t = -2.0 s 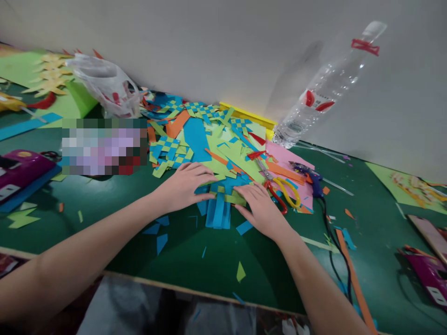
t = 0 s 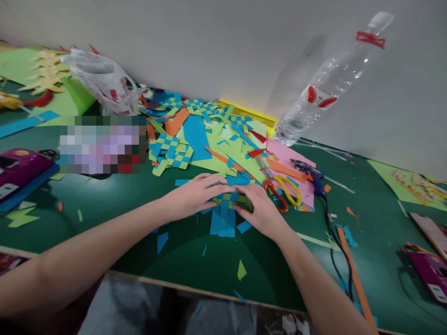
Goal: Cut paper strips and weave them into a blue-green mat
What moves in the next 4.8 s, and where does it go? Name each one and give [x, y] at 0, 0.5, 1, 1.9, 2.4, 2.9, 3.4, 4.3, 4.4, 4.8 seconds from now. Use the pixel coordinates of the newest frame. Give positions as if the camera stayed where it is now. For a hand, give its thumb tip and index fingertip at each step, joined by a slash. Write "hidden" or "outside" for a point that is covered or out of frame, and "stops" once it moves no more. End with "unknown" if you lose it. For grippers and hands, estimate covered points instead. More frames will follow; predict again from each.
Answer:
blue-green woven paper mat: [225, 207] [226, 206] [227, 204] [231, 197] [232, 196] [232, 197] [232, 195] [228, 200] stops
light green paper strip: hidden [213, 177] [209, 176] [213, 173] [218, 185] [220, 192] [219, 194] [219, 192] [219, 192] [210, 198]
left hand: [216, 201]/[234, 192] [214, 187]/[221, 174] [202, 179]/[204, 172] [212, 185]/[210, 176] [214, 194]/[221, 183] [217, 204]/[228, 191] [219, 202]/[226, 189] [218, 201]/[223, 188] [218, 202]/[224, 189] [219, 204]/[225, 195]
right hand: [236, 206]/[232, 189] [239, 203]/[234, 190] [239, 201]/[235, 189] [245, 197]/[241, 185] [247, 193]/[244, 182] [244, 195]/[244, 181] [242, 196]/[241, 181] [232, 209]/[229, 192] [232, 210]/[229, 192] [230, 218]/[224, 206]

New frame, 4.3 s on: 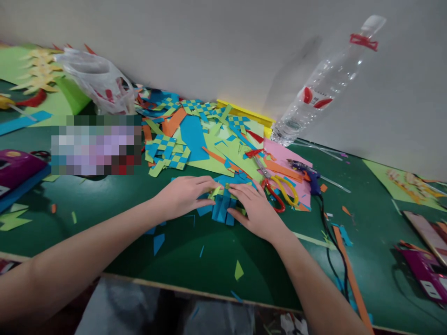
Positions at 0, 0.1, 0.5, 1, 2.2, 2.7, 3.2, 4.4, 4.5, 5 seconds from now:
light green paper strip: [216, 193] [216, 193] [206, 198] [214, 193] [227, 194] [226, 195] [221, 192] [225, 202] stops
left hand: [215, 201]/[220, 189] [215, 203]/[221, 189] [216, 204]/[222, 196] [215, 211]/[224, 190] [214, 207]/[219, 196] [213, 205]/[216, 197] [211, 205]/[212, 196] [211, 205]/[209, 207] [211, 205]/[209, 207] [209, 204]/[210, 202]
right hand: [228, 210]/[226, 192] [228, 210]/[226, 192] [227, 218]/[221, 207] [226, 220]/[223, 211] [223, 229]/[220, 221] [222, 229]/[218, 219] [224, 224]/[217, 202] [225, 223]/[224, 184] [225, 224]/[222, 186] [229, 217]/[227, 190]

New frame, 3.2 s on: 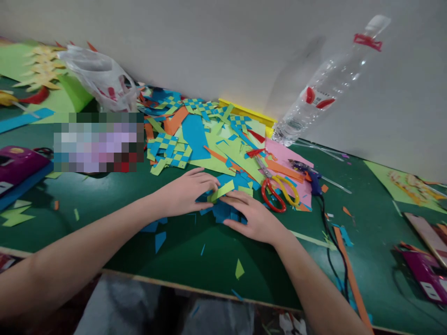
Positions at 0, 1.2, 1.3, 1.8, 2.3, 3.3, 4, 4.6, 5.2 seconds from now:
light green paper strip: [222, 191] [226, 201] [226, 201] [228, 199] [228, 204] [228, 202] [234, 202] [230, 201] [229, 200]
left hand: [212, 203]/[214, 195] [213, 204]/[210, 206] [212, 204]/[210, 205] [211, 203]/[211, 201] [208, 204]/[211, 194] [211, 205]/[209, 198] [218, 214]/[230, 206] [214, 207]/[219, 201] [214, 209]/[220, 198]
right hand: [225, 223]/[218, 200] [226, 222]/[225, 183] [226, 223]/[224, 185] [231, 216]/[229, 189] [241, 198]/[238, 187] [225, 218]/[229, 181] [243, 204]/[236, 198] [245, 203]/[238, 198] [237, 206]/[241, 208]

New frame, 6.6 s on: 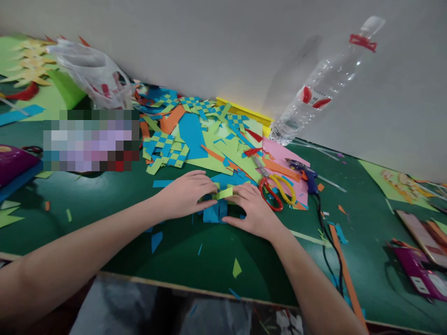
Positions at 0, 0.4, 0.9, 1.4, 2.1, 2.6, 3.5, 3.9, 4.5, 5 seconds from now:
left hand: [218, 203]/[217, 194] [215, 204]/[216, 197] [213, 205]/[214, 200] [213, 204]/[215, 203] [214, 199]/[217, 193] [202, 207]/[211, 181] [207, 196]/[214, 186] [205, 200]/[215, 188] [206, 203]/[216, 191] [207, 203]/[217, 194]
right hand: [223, 220]/[223, 201] [225, 207]/[225, 201] [226, 204]/[229, 202] [228, 204]/[223, 196] [231, 204]/[228, 181] [231, 208]/[231, 196] [230, 210]/[226, 193] [230, 207]/[231, 200] [230, 206]/[231, 201] [231, 206]/[229, 197]

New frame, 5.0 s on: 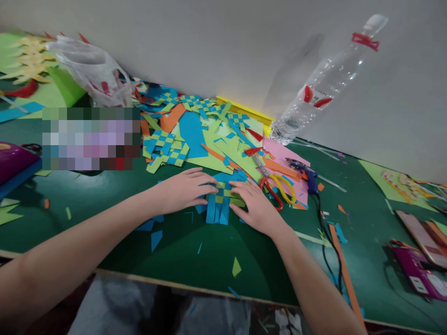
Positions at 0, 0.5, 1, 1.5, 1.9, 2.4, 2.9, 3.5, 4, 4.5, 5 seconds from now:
blue-green woven paper mat: [219, 198] [221, 198] [221, 198] [220, 198] [221, 198] [222, 198] [229, 181] [226, 188] [229, 191] [226, 192] [226, 193]
left hand: [207, 202]/[217, 193] [208, 203]/[216, 195] [207, 204]/[218, 188] [207, 188]/[213, 182] [207, 189]/[215, 181] [211, 190]/[223, 190] [215, 185]/[206, 191] [210, 181]/[211, 168] [216, 200]/[220, 192] [215, 202]/[220, 197] [217, 206]/[223, 198]
right hand: [231, 205]/[229, 196] [233, 202]/[229, 196] [235, 201]/[230, 193] [236, 200]/[230, 196] [235, 202]/[230, 201] [237, 201]/[230, 200] [244, 196]/[239, 183] [240, 192]/[241, 193] [247, 187]/[250, 177] [236, 197]/[231, 192] [237, 196]/[230, 192]

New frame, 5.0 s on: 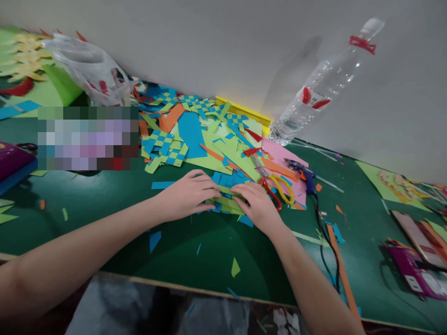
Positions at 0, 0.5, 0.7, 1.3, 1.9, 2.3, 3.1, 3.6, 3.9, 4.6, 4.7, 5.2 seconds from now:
light green paper strip: [227, 191] [229, 193] [227, 195] [225, 197] [211, 183] [203, 180] [194, 191] stops
left hand: [216, 206]/[222, 199] [216, 202]/[223, 196] [216, 200]/[224, 193] [218, 195]/[222, 186] [210, 183]/[212, 180] [205, 180]/[207, 177] [191, 184]/[191, 188] stops
right hand: [236, 197]/[229, 193] [238, 195]/[233, 191] [239, 194]/[235, 189] [237, 211]/[224, 195] [222, 221]/[215, 197] [220, 228]/[211, 206] [219, 229]/[212, 204] stops

